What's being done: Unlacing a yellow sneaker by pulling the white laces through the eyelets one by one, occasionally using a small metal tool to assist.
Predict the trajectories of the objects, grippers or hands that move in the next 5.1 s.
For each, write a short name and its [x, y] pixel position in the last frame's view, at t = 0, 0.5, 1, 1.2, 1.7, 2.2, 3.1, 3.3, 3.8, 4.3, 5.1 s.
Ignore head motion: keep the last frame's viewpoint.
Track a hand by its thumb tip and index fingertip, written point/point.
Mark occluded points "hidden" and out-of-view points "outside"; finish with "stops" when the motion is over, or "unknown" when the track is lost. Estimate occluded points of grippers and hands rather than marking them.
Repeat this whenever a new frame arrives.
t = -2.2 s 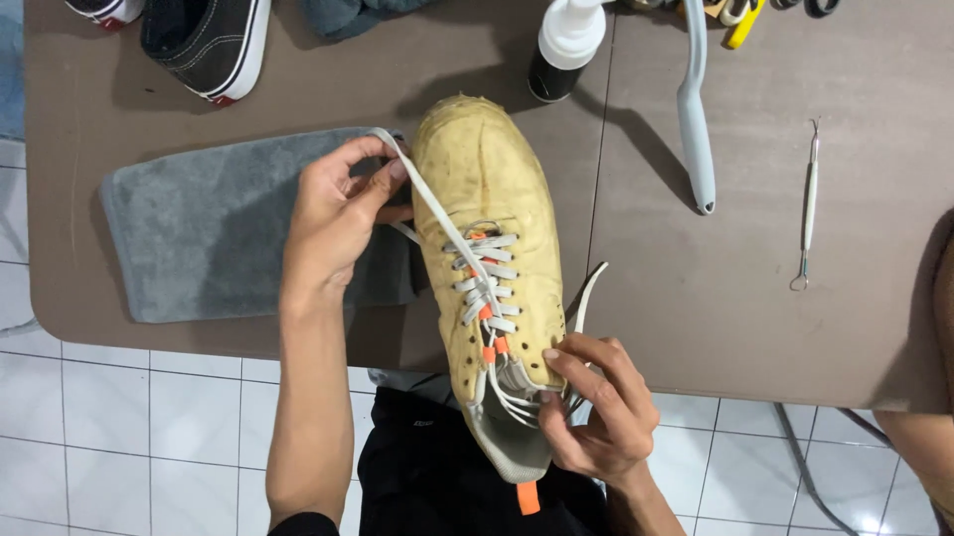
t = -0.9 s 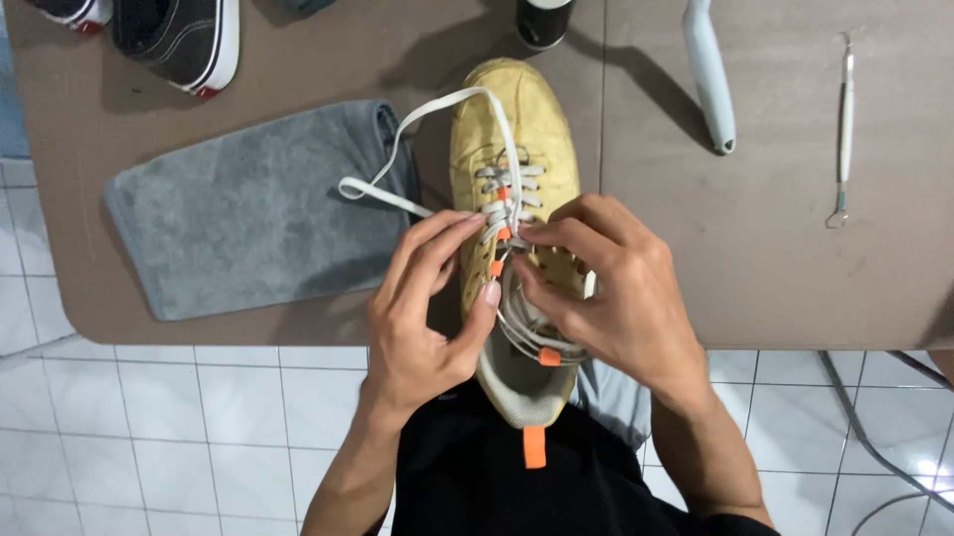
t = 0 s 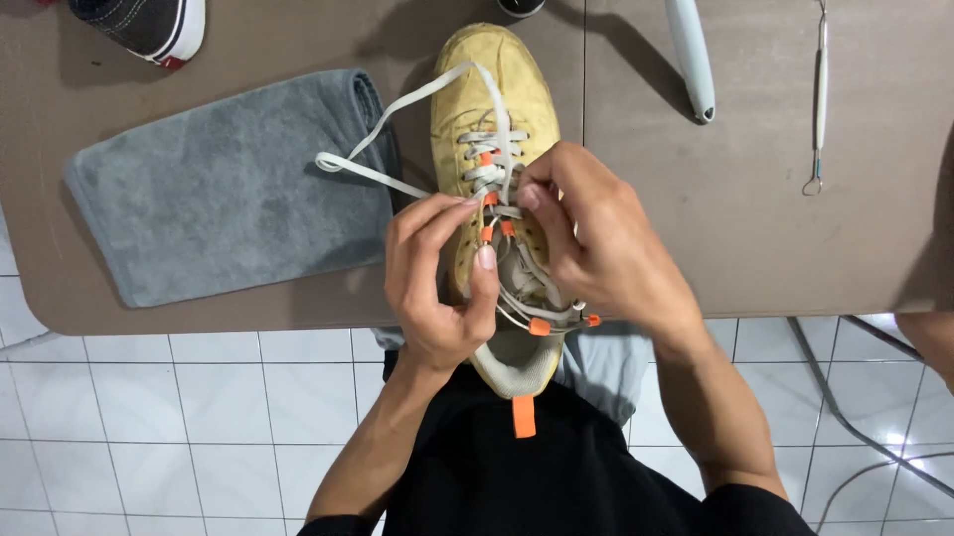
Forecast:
flat white shoelace: [504, 156] [496, 96] [496, 96] [496, 96] [496, 96] [501, 151] [531, 173] [539, 180] [552, 186] [548, 202] [594, 186]
black and white pump bottle: [520, 6] [520, 6] outside outside outside stops
left hand: [481, 253]/[468, 207] [484, 252]/[470, 210] [484, 253]/[474, 211] [480, 252]/[473, 207] [473, 250]/[462, 209] [463, 239]/[456, 200] [478, 238]/[475, 199] [479, 238]/[479, 200] [486, 244]/[484, 213] [489, 244]/[487, 210] [495, 248]/[514, 209]
right hand: [527, 199]/[527, 201] [553, 111]/[554, 115] outside outside [770, 2]/outside [513, 206]/[504, 206] [516, 115]/[540, 123] [528, 132]/[553, 148] [566, 187]/[590, 171] [535, 211]/[547, 198] outside/[910, 113]

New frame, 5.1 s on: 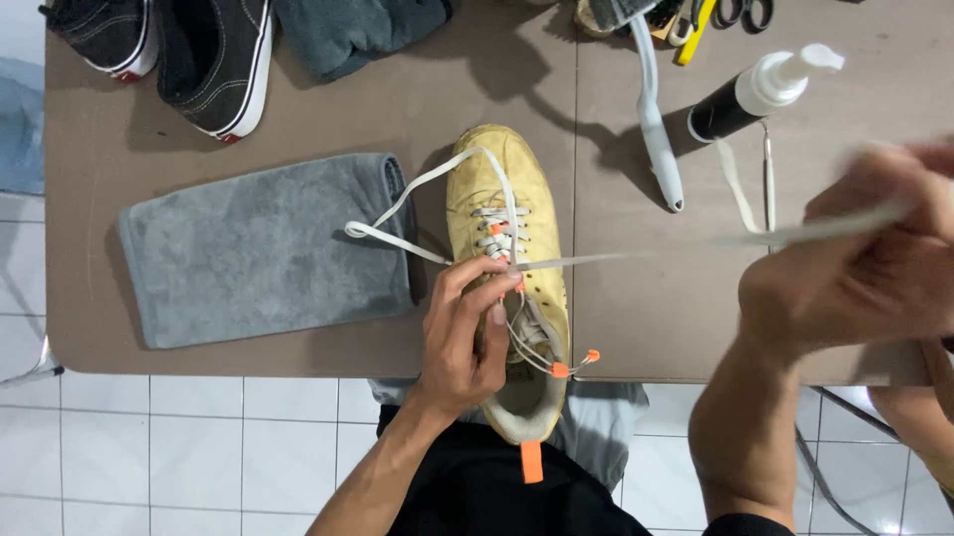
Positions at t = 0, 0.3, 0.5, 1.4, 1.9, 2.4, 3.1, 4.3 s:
flat white shoelace: [581, 259] [549, 257] [532, 258] [511, 240] [513, 235] [501, 235] [504, 229] [474, 218]
left hand: [498, 305]/[515, 274] [485, 258]/[497, 217] [502, 278]/[512, 222] [486, 261]/[477, 256] [498, 263]/[491, 263] [488, 247]/[480, 236] [491, 251]/[502, 192] [469, 223]/[438, 230]
right hand: [877, 196]/[808, 221] [626, 282]/[602, 283] [603, 285]/[552, 251] [520, 294]/[523, 239] [524, 295]/[536, 240] [529, 302]/[537, 238] stops

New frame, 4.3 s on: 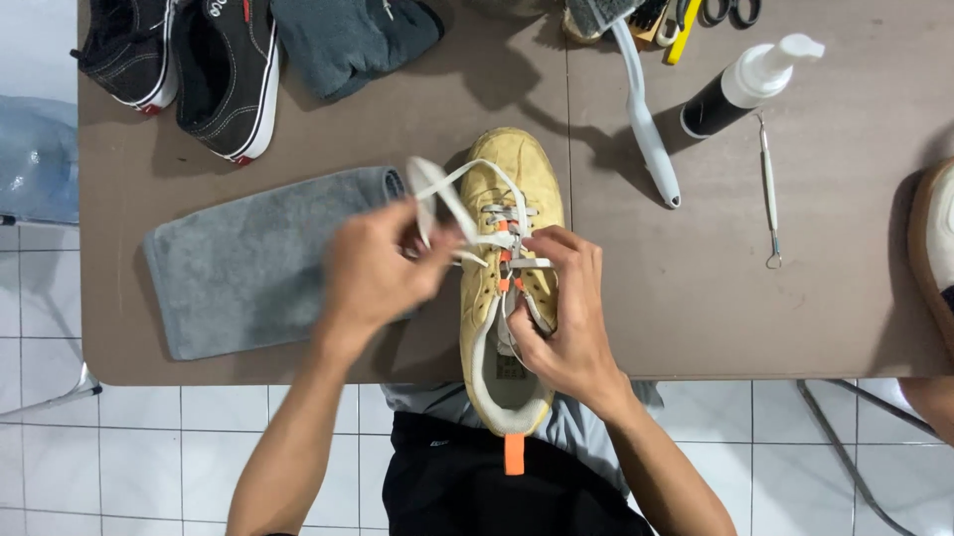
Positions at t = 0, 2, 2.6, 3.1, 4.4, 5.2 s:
flat white shoelace: [465, 226] [487, 215] [487, 215] [487, 215] [487, 215] [495, 224]
bundle of off-white laces: hidden outside [222, 97] [273, 99] [192, 19] [178, 19]
black canvas sneaker: [230, 71] [230, 71] [230, 71] [230, 71] outside outside
left hand: [458, 231]/[430, 238] outside [218, 66]/[192, 47] [276, 156]/[270, 63] [231, 67]/[196, 34] [476, 276]/[470, 248]
right hand: [527, 306]/[524, 244] [527, 308]/[522, 280] [525, 308]/[519, 283] [526, 307]/[520, 278] [525, 310]/[520, 279] [554, 271]/[549, 269]

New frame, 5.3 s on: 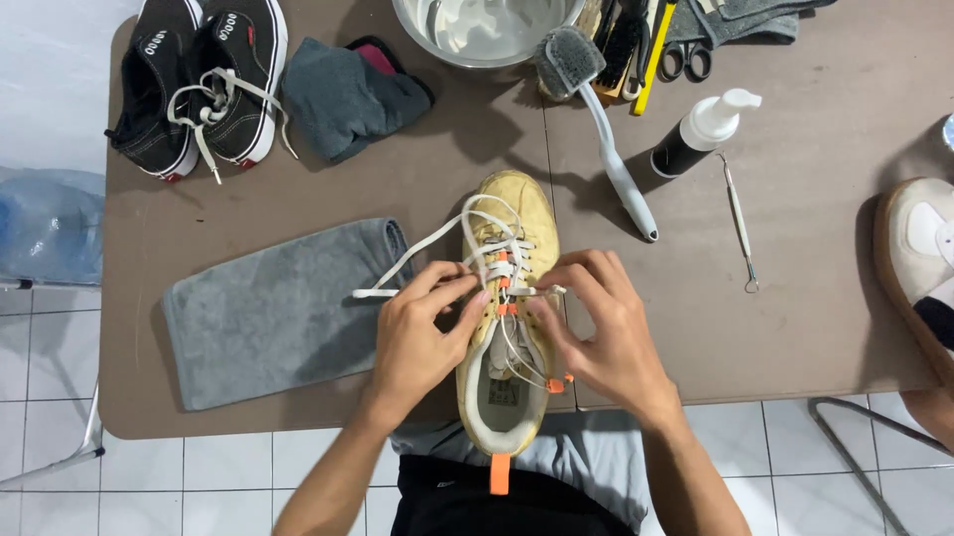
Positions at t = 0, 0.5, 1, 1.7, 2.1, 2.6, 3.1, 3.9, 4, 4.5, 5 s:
flat white shoelace: [489, 261] [449, 264] [479, 230] [479, 230] [497, 250] [494, 279] [497, 271] [502, 269] [507, 267] [516, 265] [528, 262]
left hand: [485, 297]/[480, 284] [374, 184]/[383, 185] [496, 328]/[492, 237] [484, 320]/[505, 287] [481, 314]/[499, 291] [479, 315]/[498, 294] [479, 311]/[498, 291] [485, 310]/[500, 289] [487, 307]/[502, 287] [492, 312]/[506, 290] [494, 311]/[508, 289]
right hand: [529, 305]/[532, 287] [519, 313]/[526, 276] [528, 323]/[533, 300] [535, 285]/[525, 275] [525, 279]/[520, 279] [532, 272]/[526, 272] [541, 270]/[534, 281] [553, 277]/[537, 269] [575, 257]/[557, 257] [543, 271]/[541, 266] [539, 278]/[539, 265]

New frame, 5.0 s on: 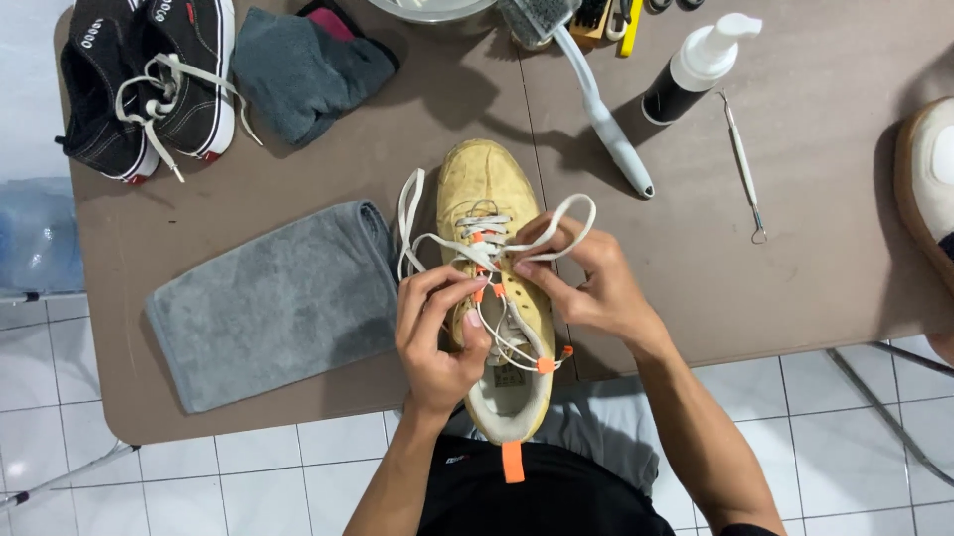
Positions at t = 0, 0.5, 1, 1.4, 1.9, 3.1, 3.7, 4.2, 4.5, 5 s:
flat white shoelace: [504, 249] [497, 256] [502, 250] [520, 275] [517, 246] [530, 273] [531, 275] [524, 265] [530, 259] [522, 265]
left hand: [468, 308]/[483, 281] [470, 312]/[480, 285] [475, 306]/[492, 283] [478, 311]/[491, 285] [475, 308]/[492, 285] [481, 314]/[491, 278] [500, 278]/[502, 276] [508, 284]/[506, 280] [510, 284]/[507, 284] [512, 263]/[502, 249]
right hand: [518, 264]/[517, 251] [510, 267]/[513, 260] [520, 264]/[532, 196] [555, 251]/[596, 176] [550, 219]/[590, 178] [626, 218]/[626, 212] [596, 258]/[570, 268] [547, 259]/[538, 259] [546, 260]/[542, 257] [514, 306]/[525, 270]

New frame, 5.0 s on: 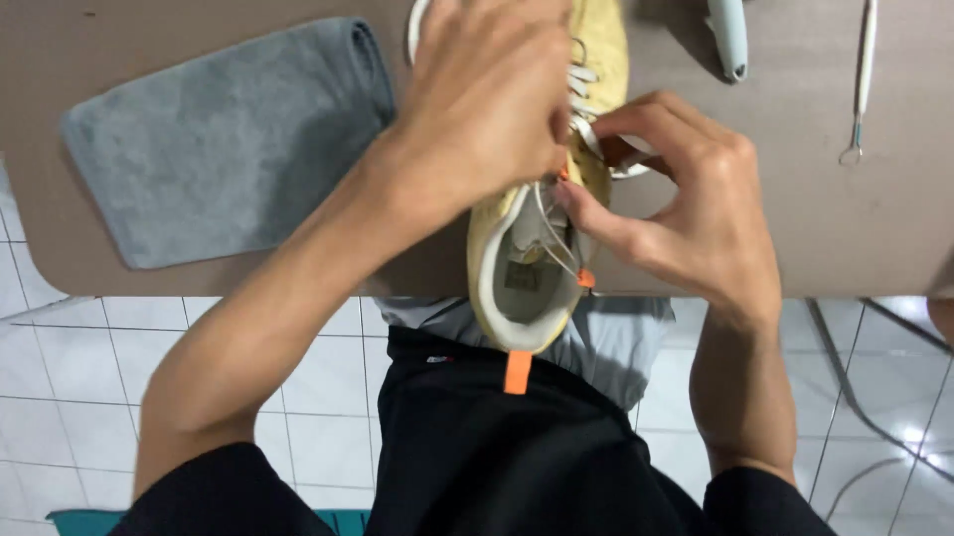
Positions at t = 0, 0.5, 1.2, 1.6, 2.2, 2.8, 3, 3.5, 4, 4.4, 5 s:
flat white shoelace: [586, 131] [589, 127] [549, 116] stops
elastic cord with orange toggle: [584, 277] [584, 277] [597, 212] [584, 238] [578, 229] [571, 243] [560, 247] [539, 258] [553, 253] [552, 247] [550, 235]
left hand: [558, 133]/[551, 111] [555, 141]/[545, 148] [594, 205]/[580, 182] [573, 234]/[584, 220] [568, 218]/[582, 214] [579, 247]/[563, 229] [573, 253]/[558, 233] [550, 258]/[539, 250] [534, 255]/[542, 244] [537, 246]/[545, 240] [538, 240]/[539, 231]
right hand: [560, 187]/[585, 141] [555, 206]/[604, 135] [629, 212]/[640, 201] [617, 234]/[636, 233] [603, 221]/[617, 228] [593, 252]/[658, 239] [588, 249]/[625, 234] [602, 243]/[605, 256] [579, 262]/[699, 248] [557, 268]/[602, 227] [571, 233]/[565, 242]

